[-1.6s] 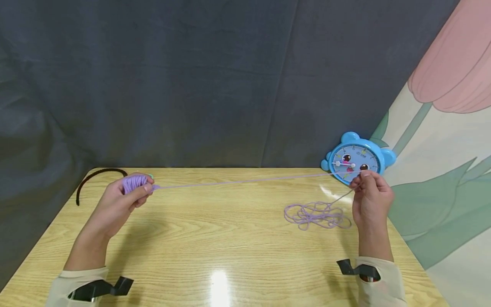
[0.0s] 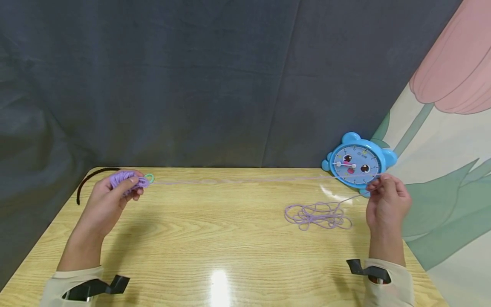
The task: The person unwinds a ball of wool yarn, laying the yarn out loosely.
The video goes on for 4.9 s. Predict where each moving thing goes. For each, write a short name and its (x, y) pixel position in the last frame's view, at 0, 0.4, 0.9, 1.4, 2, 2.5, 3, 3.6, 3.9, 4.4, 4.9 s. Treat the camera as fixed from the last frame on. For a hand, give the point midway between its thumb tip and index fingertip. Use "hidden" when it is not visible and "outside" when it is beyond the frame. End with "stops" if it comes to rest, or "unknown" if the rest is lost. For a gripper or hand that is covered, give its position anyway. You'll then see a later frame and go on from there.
purple yarn ball: (127, 180) (124, 180) (141, 184) (145, 185) stops
left hand: (145, 178) (143, 178) (160, 183) (165, 184) stops
right hand: (386, 172) (386, 173) (371, 174) (313, 175) (251, 186) (220, 190) (198, 194) (187, 204) (201, 200) (227, 194) (252, 194)

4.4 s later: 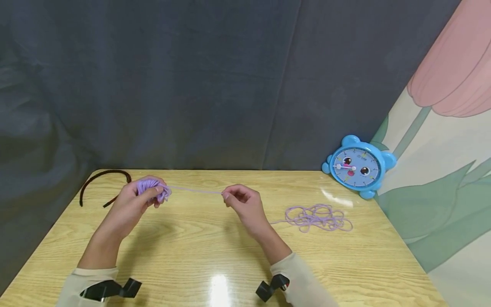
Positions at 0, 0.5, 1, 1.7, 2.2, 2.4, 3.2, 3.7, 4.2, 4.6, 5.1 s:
purple yarn ball: (152, 188) (149, 187) (149, 187) (147, 186) (147, 186) (146, 185) (145, 185) (143, 185) (142, 185) (148, 187) (150, 188)
right hand: (229, 196) (254, 195) (276, 189) (305, 177) (322, 172) (328, 171) (355, 169) (366, 170) (371, 173) (363, 171) (323, 172)

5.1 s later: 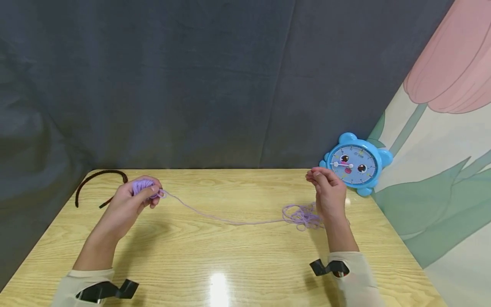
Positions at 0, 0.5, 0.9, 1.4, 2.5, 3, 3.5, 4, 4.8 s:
right hand: (320, 171) (279, 175) (251, 179) (228, 183) (186, 199) (193, 203) (185, 206) (205, 198) (242, 188)

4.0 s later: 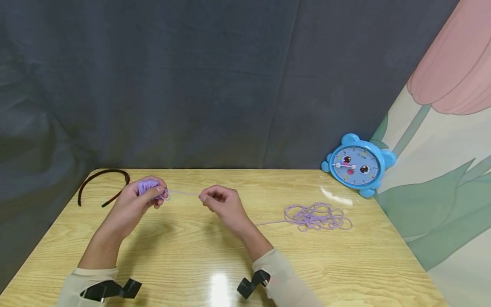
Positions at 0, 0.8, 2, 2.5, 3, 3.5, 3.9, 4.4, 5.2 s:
right hand: (206, 198) (244, 188) (279, 177) (289, 174) (300, 170) (306, 171) (312, 171) (318, 170) (322, 170)

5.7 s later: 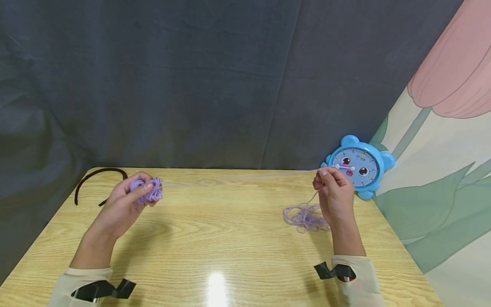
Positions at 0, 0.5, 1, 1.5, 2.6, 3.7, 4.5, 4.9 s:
left hand: (158, 186) (166, 184) (168, 186) stops
right hand: (326, 171) (330, 170) (345, 172) (357, 176) (381, 176) (385, 176) (290, 179) (248, 188)

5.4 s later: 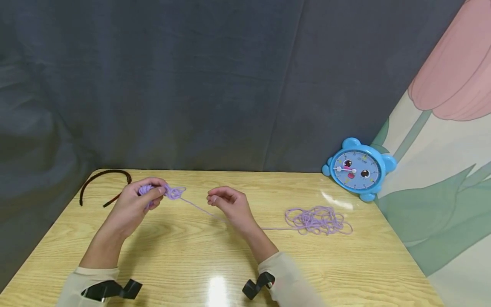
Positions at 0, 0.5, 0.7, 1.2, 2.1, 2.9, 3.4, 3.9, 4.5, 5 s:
right hand: (215, 197) (196, 209) (201, 208) (227, 192) (273, 183) (312, 178) (331, 175) (356, 172) (376, 172) (389, 175)

